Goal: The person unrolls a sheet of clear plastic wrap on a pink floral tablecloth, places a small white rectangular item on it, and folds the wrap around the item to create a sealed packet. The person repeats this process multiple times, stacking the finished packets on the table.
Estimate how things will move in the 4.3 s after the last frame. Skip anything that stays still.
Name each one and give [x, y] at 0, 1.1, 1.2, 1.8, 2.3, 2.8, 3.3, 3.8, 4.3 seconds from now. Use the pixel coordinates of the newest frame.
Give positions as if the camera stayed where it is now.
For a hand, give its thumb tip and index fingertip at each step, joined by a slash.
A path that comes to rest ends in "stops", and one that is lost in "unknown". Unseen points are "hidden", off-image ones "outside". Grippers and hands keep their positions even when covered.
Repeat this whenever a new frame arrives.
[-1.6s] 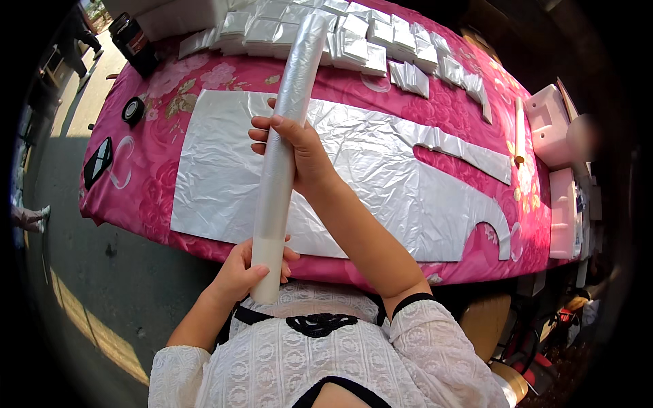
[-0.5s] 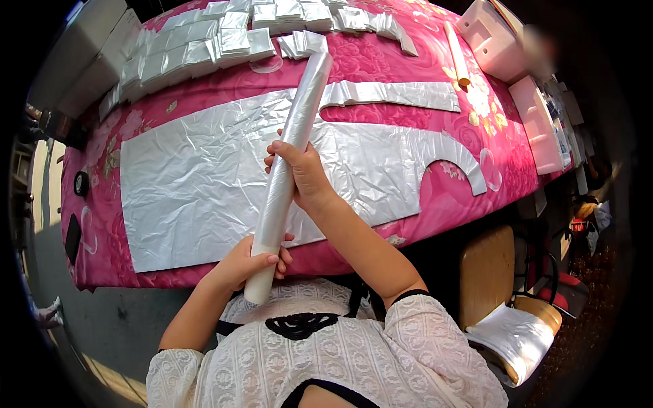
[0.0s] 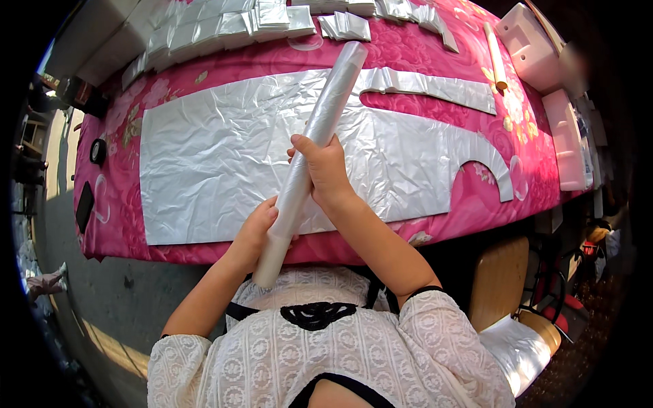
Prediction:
white plastic tube: [304, 165] [283, 214] [282, 219] [262, 243] [295, 204] [307, 183] [395, 109] [296, 133] [290, 102]
clear plastic sheet: [317, 138] [299, 184] [302, 181] [333, 143] [304, 160] [303, 152] [303, 158] [299, 173] [297, 174]
left hand: [280, 209]/[292, 207] [260, 265]/[271, 268] [258, 274]/[268, 275] [231, 305]/[239, 295] [254, 220]/[258, 184] [314, 271]/[315, 222] [316, 269]/[317, 219] [311, 259]/[321, 229] [287, 263]/[295, 248]
right hand: [295, 135]/[308, 127] [333, 102]/[336, 100] [337, 104]/[339, 103] [378, 82]/[378, 89] [317, 88]/[321, 92] [312, 77]/[318, 67] [396, 132]/[393, 104] [313, 136]/[293, 118] [317, 200]/[292, 187]

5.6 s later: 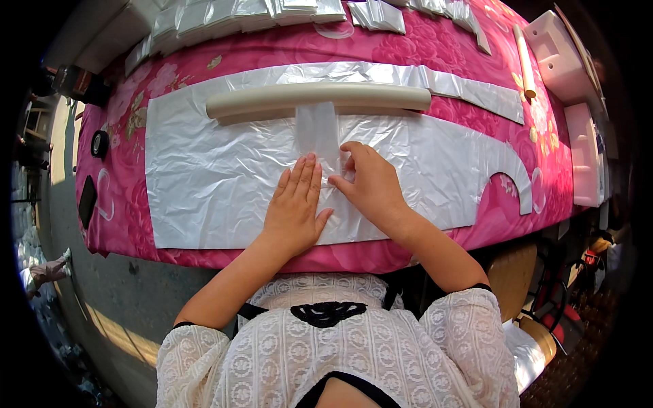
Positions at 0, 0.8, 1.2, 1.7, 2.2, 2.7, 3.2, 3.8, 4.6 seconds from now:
white plastic tube: [318, 97] [318, 97] [318, 97] [318, 97] [318, 97] [318, 97] [318, 97] [318, 97] [355, 163]
clear plastic sheet: [318, 146] [329, 197] [324, 172] [327, 168] [334, 177] [315, 200] [274, 249] [389, 16] [406, 17]
left hand: [327, 210]/[317, 164] [308, 231]/[324, 207] [311, 191]/[299, 157] [335, 194]/[327, 145] [356, 209]/[330, 141] [277, 273]/[285, 265] [262, 265]/[258, 248] [271, 237]/[272, 209] [370, 218]/[361, 153]
right hand: [335, 174]/[342, 156] [348, 212]/[333, 201] [342, 180]/[344, 186] [341, 170]/[350, 186] [352, 189]/[362, 179] [274, 213]/[279, 162] [292, 236]/[291, 231] [400, 28]/[411, 26] [388, 210]/[390, 180]

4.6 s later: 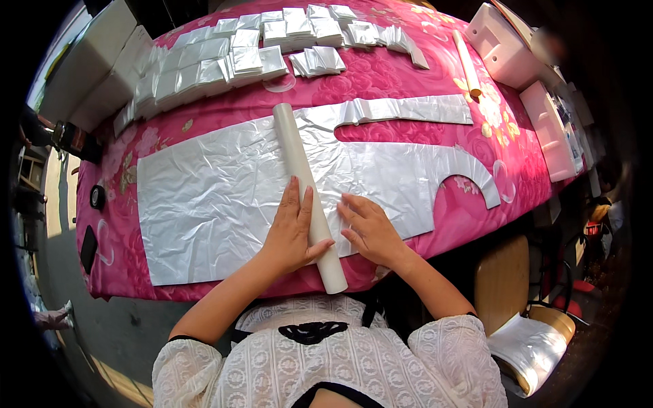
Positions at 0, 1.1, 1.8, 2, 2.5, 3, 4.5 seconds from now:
white plastic tube: [306, 196] [333, 205] [343, 206] [339, 206] [335, 207] [335, 207] [270, 219]
clear plastic sheet: hidden [275, 229] [272, 209] [277, 204] [316, 189] [378, 170] [265, 201]
left hand: [330, 242]/[309, 186] [227, 228]/[231, 230] [178, 232]/[195, 214] [297, 227]/[309, 199] [326, 230]/[320, 194] [325, 232]/[319, 197] [210, 247]/[184, 211]
right hand: [345, 232]/[343, 206] [325, 288]/[333, 261] [352, 286]/[365, 279] [348, 284]/[361, 281] [332, 209]/[358, 225] [428, 86]/[417, 78] [243, 292]/[225, 262]

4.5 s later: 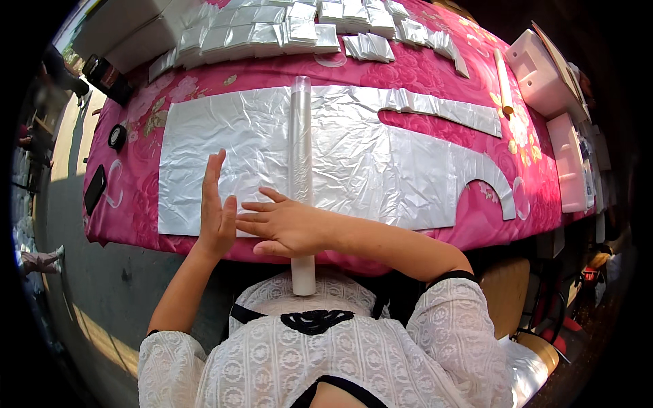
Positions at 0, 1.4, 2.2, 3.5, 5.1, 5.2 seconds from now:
white plastic tube: [301, 184] [221, 168] [271, 212] [293, 235] [326, 189] [322, 193]
clear plastic sheet: [301, 163] [225, 132] [289, 179] [323, 162] [310, 166] [310, 167]
left hand: [235, 200]/[215, 157] [232, 248]/[239, 236] [243, 248]/[267, 264] [224, 260]/[231, 232] [314, 269]/[321, 224] [316, 270]/[323, 226]
right hand: [260, 252]/[245, 219] [197, 141]/[210, 135] [308, 112]/[314, 110] [358, 98]/[360, 103] [365, 194]/[352, 169] [358, 201]/[343, 178]

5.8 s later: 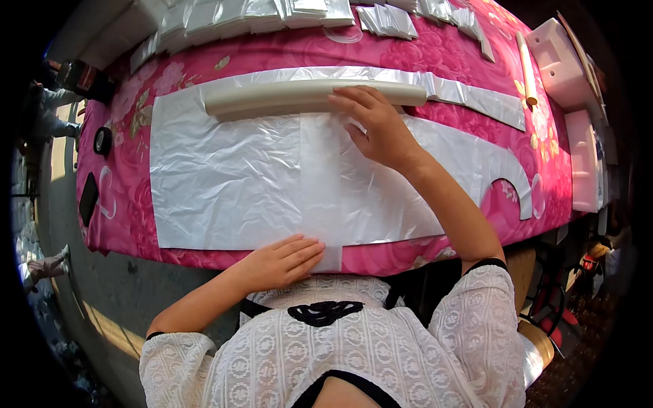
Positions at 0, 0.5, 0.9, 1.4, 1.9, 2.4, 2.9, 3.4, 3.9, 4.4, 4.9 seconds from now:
clear plastic sheet: [321, 178] [323, 199] [322, 168] [322, 147] [324, 150] [332, 196] [325, 170] [331, 170] [330, 172] [324, 174] [267, 274]
left hand: [305, 272]/[320, 255] [308, 253]/[325, 223] [312, 208]/[305, 169] [326, 218]/[319, 173] [310, 185]/[318, 160] [320, 240]/[328, 203] [317, 185]/[294, 148] [330, 196]/[320, 148] [354, 210]/[323, 143] [286, 270]/[298, 270] [264, 283]/[261, 278]
right hand: [351, 122]/[334, 103] [343, 216]/[326, 198] [342, 189]/[340, 186] [337, 174]/[345, 152] [352, 162]/[330, 148] [352, 210]/[340, 203] [342, 173]/[349, 182] [342, 168]/[352, 181] [343, 182]/[355, 174] [284, 185]/[286, 141] [276, 258]/[276, 252]

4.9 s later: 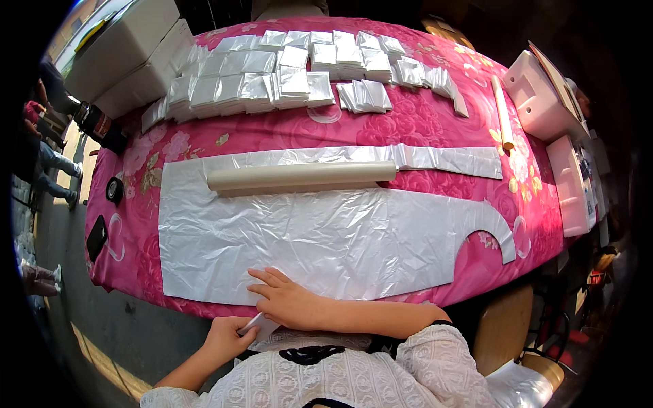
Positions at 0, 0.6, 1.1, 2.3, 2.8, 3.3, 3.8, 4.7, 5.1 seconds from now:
white plastic tube: [301, 174] [301, 174] [301, 212] [370, 248] [364, 248] [365, 249] [365, 249] [369, 248] [257, 267]
clear plastic sheet: [258, 326] [381, 94] [401, 95] stops
clear plastic sheet: hidden hidden hidden [326, 260] [322, 242] [352, 225] [419, 209] [367, 226] [250, 242]
left hand: [256, 335]/[254, 331] [267, 298]/[267, 276] [312, 277]/[304, 236] [280, 256]/[283, 260] [282, 256]/[291, 230] [352, 260]/[349, 225] [351, 261]/[348, 226] [351, 260]/[349, 221] [163, 281]/[158, 253]
right hand: [266, 314]/[267, 308] [386, 103]/[401, 100] [349, 264]/[352, 236] [331, 334]/[341, 310] [362, 328]/[374, 326] [367, 201]/[371, 222] [500, 129]/[488, 114] [380, 267]/[372, 235] [217, 346]/[199, 327]

